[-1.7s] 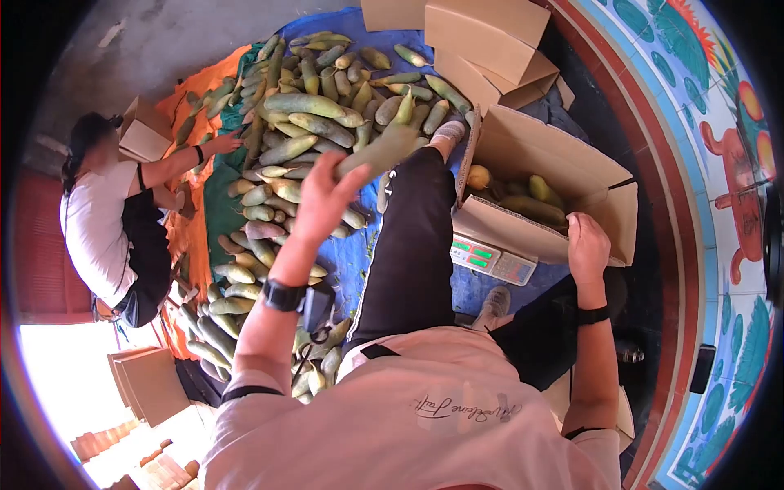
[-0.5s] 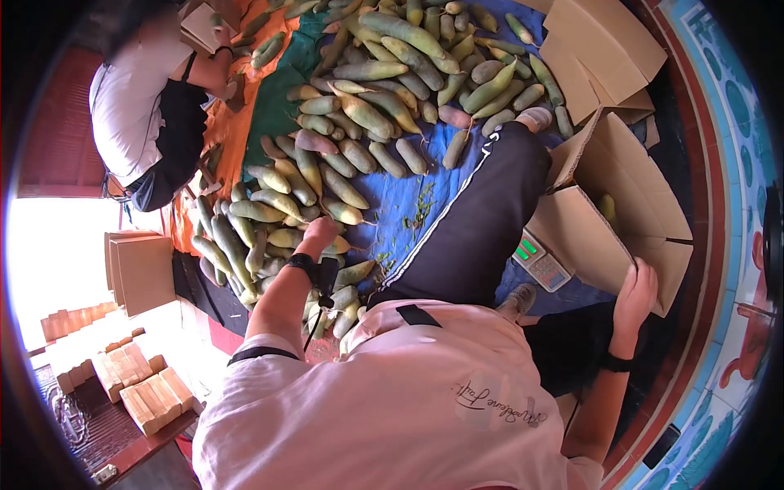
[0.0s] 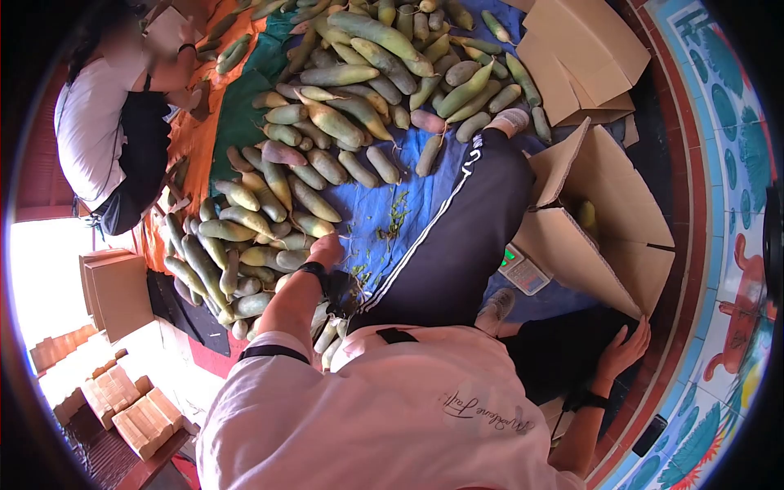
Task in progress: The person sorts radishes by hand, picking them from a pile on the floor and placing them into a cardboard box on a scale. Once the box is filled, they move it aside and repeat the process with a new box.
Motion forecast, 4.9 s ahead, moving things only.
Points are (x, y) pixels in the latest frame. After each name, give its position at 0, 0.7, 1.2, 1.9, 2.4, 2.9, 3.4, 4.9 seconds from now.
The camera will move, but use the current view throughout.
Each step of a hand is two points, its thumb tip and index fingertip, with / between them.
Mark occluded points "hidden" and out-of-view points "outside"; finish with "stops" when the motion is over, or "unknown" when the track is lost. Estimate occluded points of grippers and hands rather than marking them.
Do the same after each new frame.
short yellow-green radish: (314, 225) (310, 226) (348, 217) (657, 223) hidden hidden hidden hidden
dark green radish: (332, 293) (332, 293) (332, 293) (332, 293) (332, 293) (332, 293) (325, 293) (561, 303)
left hand: (338, 244)/(335, 235) (335, 237)/(331, 239) (336, 206)/(334, 214) (631, 179)/(636, 196) (377, 166)/(376, 164) (302, 276)/(296, 275) (306, 307)/(299, 291) (548, 327)/(543, 291)
right hand: (629, 326)/(647, 316) (630, 318)/(649, 307) (632, 322)/(651, 314) (632, 330)/(651, 323) (632, 332)/(648, 325) (631, 328)/(647, 320) (631, 326)/(647, 318) (576, 310)/(608, 287)

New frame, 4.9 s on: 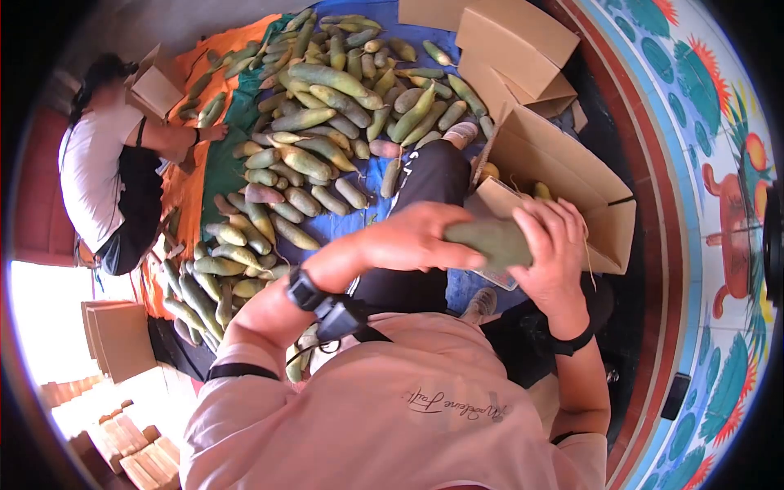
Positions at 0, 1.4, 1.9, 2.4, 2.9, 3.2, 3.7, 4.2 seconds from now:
plump green radish with yellow end: hidden (290, 289) (303, 294) (369, 191) (456, 263) (496, 230) (591, 226) hidden
left hand: (473, 255)/(470, 234) (285, 298)/(274, 281) (308, 295)/(299, 303) (349, 201)/(350, 202) (431, 258)/(435, 254) (389, 233)/(403, 225) (269, 314)/(268, 314) (279, 321)/(272, 310)
right hand: (516, 252)/(524, 210) (590, 220)/(586, 225) (589, 219)/(585, 224) (552, 226)/(563, 203) (486, 282)/(501, 252) (532, 261)/(552, 249) (598, 215)/(606, 225) (593, 215)/(591, 215)

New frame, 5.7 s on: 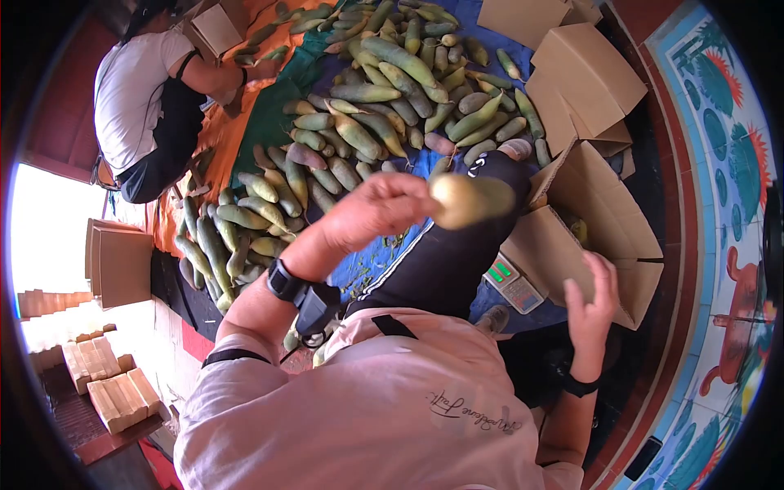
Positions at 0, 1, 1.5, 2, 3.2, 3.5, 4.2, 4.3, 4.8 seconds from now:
open cardboard box: (584, 233) (584, 233) (583, 235) (582, 234) (612, 238) (612, 238) (602, 255) (609, 261) (616, 255)
green radish with orange-yellow end: (472, 200) (614, 274) hidden hidden hidden (582, 243) stops
long cracked green radish: hidden hidden hidden hidden (548, 225) (557, 246) (578, 218) stops
left hand: (432, 208)/(429, 221) (339, 283)/(335, 282) (335, 299)/(335, 294) (329, 314)/(329, 305) (541, 188)/(547, 187) (576, 215)/(579, 205) (553, 194)/(563, 174) (550, 190)/(560, 175) (557, 176)/(563, 171)
right hand: (571, 282)/(587, 256) (618, 272)/(630, 266) (619, 273)/(616, 271) (620, 274)/(612, 275) (591, 287)/(630, 261) (632, 278)/(642, 267) (628, 322)/(631, 318) (619, 331)/(623, 327) (641, 318)/(644, 314)

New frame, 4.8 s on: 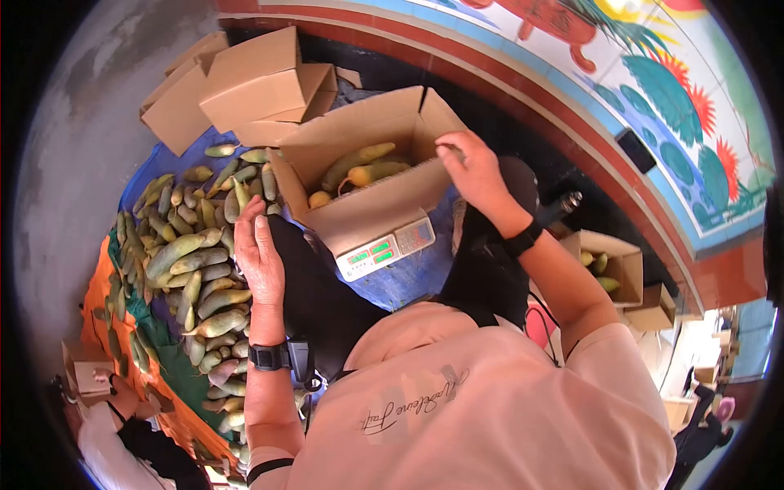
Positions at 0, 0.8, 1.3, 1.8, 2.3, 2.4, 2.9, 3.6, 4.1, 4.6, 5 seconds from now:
open cardboard box: (365, 165) (370, 152) (362, 154) (358, 156) (354, 151) (352, 152) (343, 154) (345, 153) (346, 150) (342, 153) (352, 159)
left hand: (259, 217)/(262, 204) (275, 147)/(269, 154) (292, 141)/(274, 149) (290, 139)/(269, 146) (289, 138)/(263, 142) stops
right hand: (444, 152)/(443, 144) (437, 114)/(438, 104) (435, 116)/(434, 102) (432, 113)/(433, 97) (419, 108)/(417, 89) (413, 110)/(410, 93) (384, 166)/(375, 159) (390, 185)/(378, 178) (389, 185)/(378, 179) unknown

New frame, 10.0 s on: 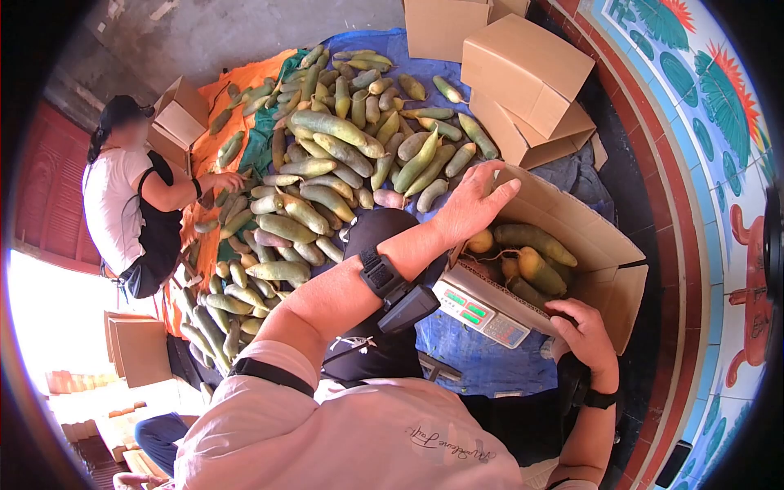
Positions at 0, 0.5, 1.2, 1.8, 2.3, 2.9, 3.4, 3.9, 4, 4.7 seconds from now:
open cardboard box: (546, 260) (544, 259) (532, 254) (532, 249) (544, 256) (552, 263) stops
thick green radish: (285, 228) (285, 228) (285, 227) (290, 234) (301, 245) (467, 192) (556, 283) stops
right hand: (554, 321)/(551, 306) (546, 324)/(546, 303) (538, 318)/(546, 295) (538, 315)/(550, 292) (542, 320)/(550, 296) (589, 309)/(587, 301) (635, 317)/(628, 313) (627, 313)/(620, 310) (621, 312)/(615, 309) (594, 303)/(587, 304)

